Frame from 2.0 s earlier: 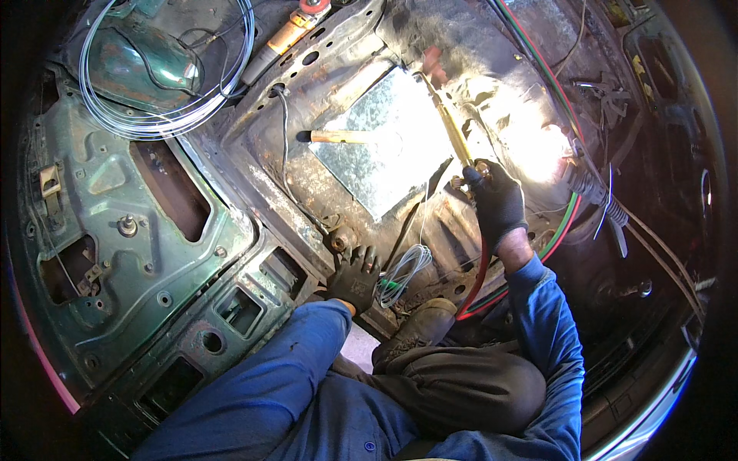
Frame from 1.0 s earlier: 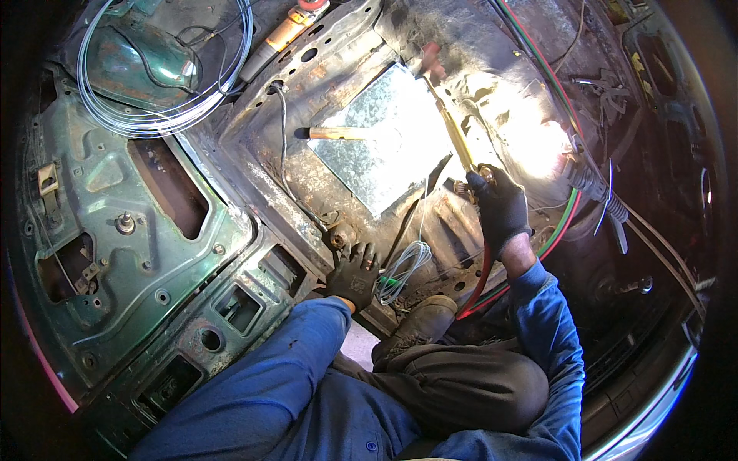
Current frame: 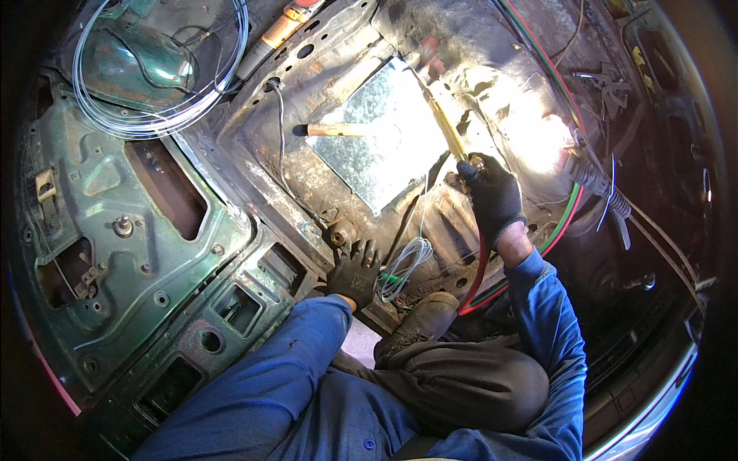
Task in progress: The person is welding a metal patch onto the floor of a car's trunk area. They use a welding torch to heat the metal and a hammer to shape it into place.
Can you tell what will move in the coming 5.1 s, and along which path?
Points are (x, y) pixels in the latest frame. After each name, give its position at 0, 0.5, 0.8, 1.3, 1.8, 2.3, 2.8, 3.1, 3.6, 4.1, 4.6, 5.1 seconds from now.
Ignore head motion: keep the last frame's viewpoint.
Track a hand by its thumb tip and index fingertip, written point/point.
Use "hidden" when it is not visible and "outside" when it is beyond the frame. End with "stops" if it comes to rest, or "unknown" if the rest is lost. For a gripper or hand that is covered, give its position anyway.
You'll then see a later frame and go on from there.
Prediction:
brass welding torch: (451, 135) (460, 139) (459, 137) (453, 130) (456, 136) (461, 139) (455, 130) (454, 136) (475, 194) (421, 247) (426, 241) (426, 241)
hammer with steel handle: (452, 180) (452, 180) (452, 180) (452, 180) (452, 180) (452, 180) (452, 180) (452, 180) (452, 180) (452, 180) (452, 180) (467, 171)
wooden stick with charred tip: (333, 129) (333, 129) (333, 129) (333, 129) (333, 129) (333, 129) (333, 129) (333, 129) (333, 129) (333, 129) (341, 134) (371, 102)
left hand: (374, 275)/(376, 251) (372, 274)/(377, 250) (372, 274)/(377, 249) (373, 275)/(377, 251) (373, 275)/(377, 250) (373, 275)/(377, 250) (374, 275)/(376, 251) (373, 275)/(376, 250) (373, 276)/(376, 253) (359, 228)/(356, 212) (320, 145)/(320, 125) (362, 119)/(353, 108)
right hand: (460, 165)/(467, 161) (471, 171)/(478, 165) (468, 164)/(473, 162) (461, 157)/(469, 155) (465, 164)/(472, 161) (472, 167)/(477, 166) (462, 159)/(470, 155) (464, 168)/(471, 163) (486, 241)/(482, 241) (443, 282)/(442, 258) (471, 252)/(480, 232) (492, 205)/(493, 194)

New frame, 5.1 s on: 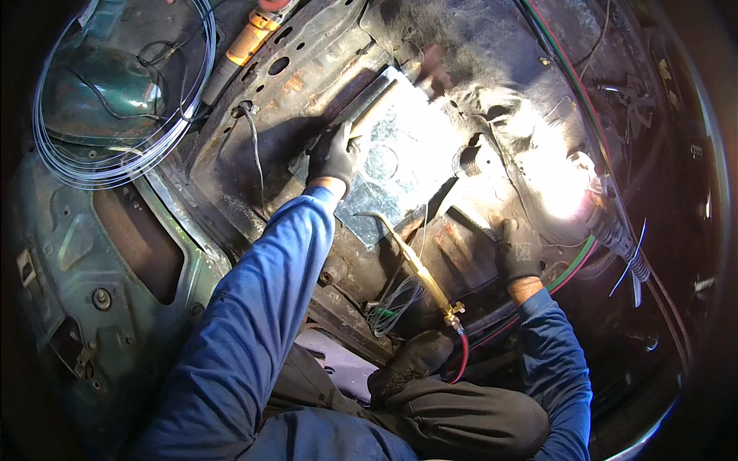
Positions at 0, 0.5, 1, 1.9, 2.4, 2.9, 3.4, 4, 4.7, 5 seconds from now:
hammer with steel handle: (473, 217) (463, 208) (437, 86) (459, 89) (454, 109) (422, 173) (483, 103) (461, 122) (452, 165) (456, 194)
wooden stick with charred tip: (364, 118) (376, 113) (372, 114) (376, 110) (375, 108) (374, 119) (384, 108) (388, 109) (363, 136) (356, 139)
left hand: (355, 139)/(344, 125) (368, 133)/(355, 119) (365, 137)/(354, 125) (369, 135)/(358, 118) (366, 133)/(357, 117) (361, 149)/(351, 131) (371, 130)/(360, 114) (371, 131)/(360, 116) (354, 163)/(341, 141) (349, 163)/(335, 146)
right hand: (499, 237)/(501, 223) (481, 242)/(488, 231) (453, 150)/(455, 109) (469, 145)/(478, 115) (456, 143)/(462, 114) (438, 212)/(441, 185) (461, 151)/(468, 128) (451, 146)/(455, 133) (463, 217)/(469, 206) (468, 230)/(475, 216)

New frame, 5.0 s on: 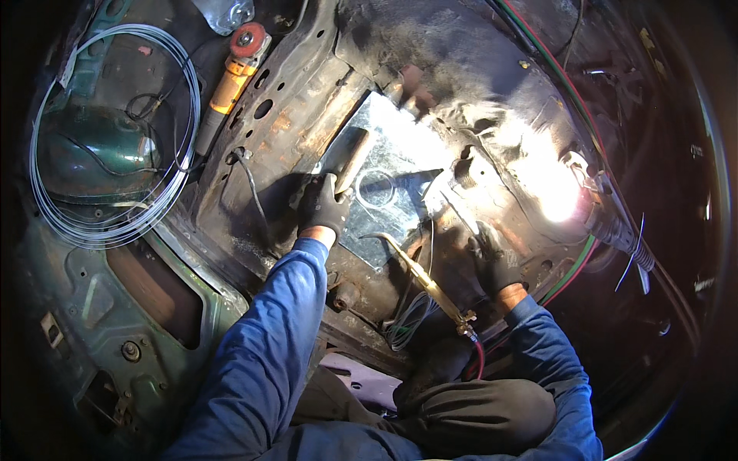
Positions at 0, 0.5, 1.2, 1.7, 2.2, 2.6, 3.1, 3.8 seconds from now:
brass welding torch: (431, 288) (431, 288) (431, 288) (431, 288) (431, 288) (433, 282) (445, 295) (466, 294)
hammer with steel handle: (457, 207) (449, 215) (426, 135) (419, 132) (484, 235) (490, 249) stops
wooden stick with charred tip: (352, 165) (355, 161) (373, 129) (375, 135) (335, 198) (337, 205) (362, 243) (362, 243)
small bundle of filler wire: (409, 318) (409, 318) (409, 318) (409, 318) (409, 318) (409, 318) (409, 318) (419, 305)
left hand: (349, 189)/(333, 173) (350, 187)/(333, 169) (362, 155)/(351, 144) (362, 159)/(354, 143) (320, 224)/(310, 209) (340, 227)/(326, 207) (394, 325)/(389, 312) (408, 320)/(401, 292)
right hand: (473, 241)/(478, 225) (468, 250)/(473, 229) (450, 186)/(449, 158) (444, 176)/(443, 148) (501, 264)/(504, 242) (457, 316)/(465, 289) (468, 333)/(464, 301) (479, 350)/(484, 332)

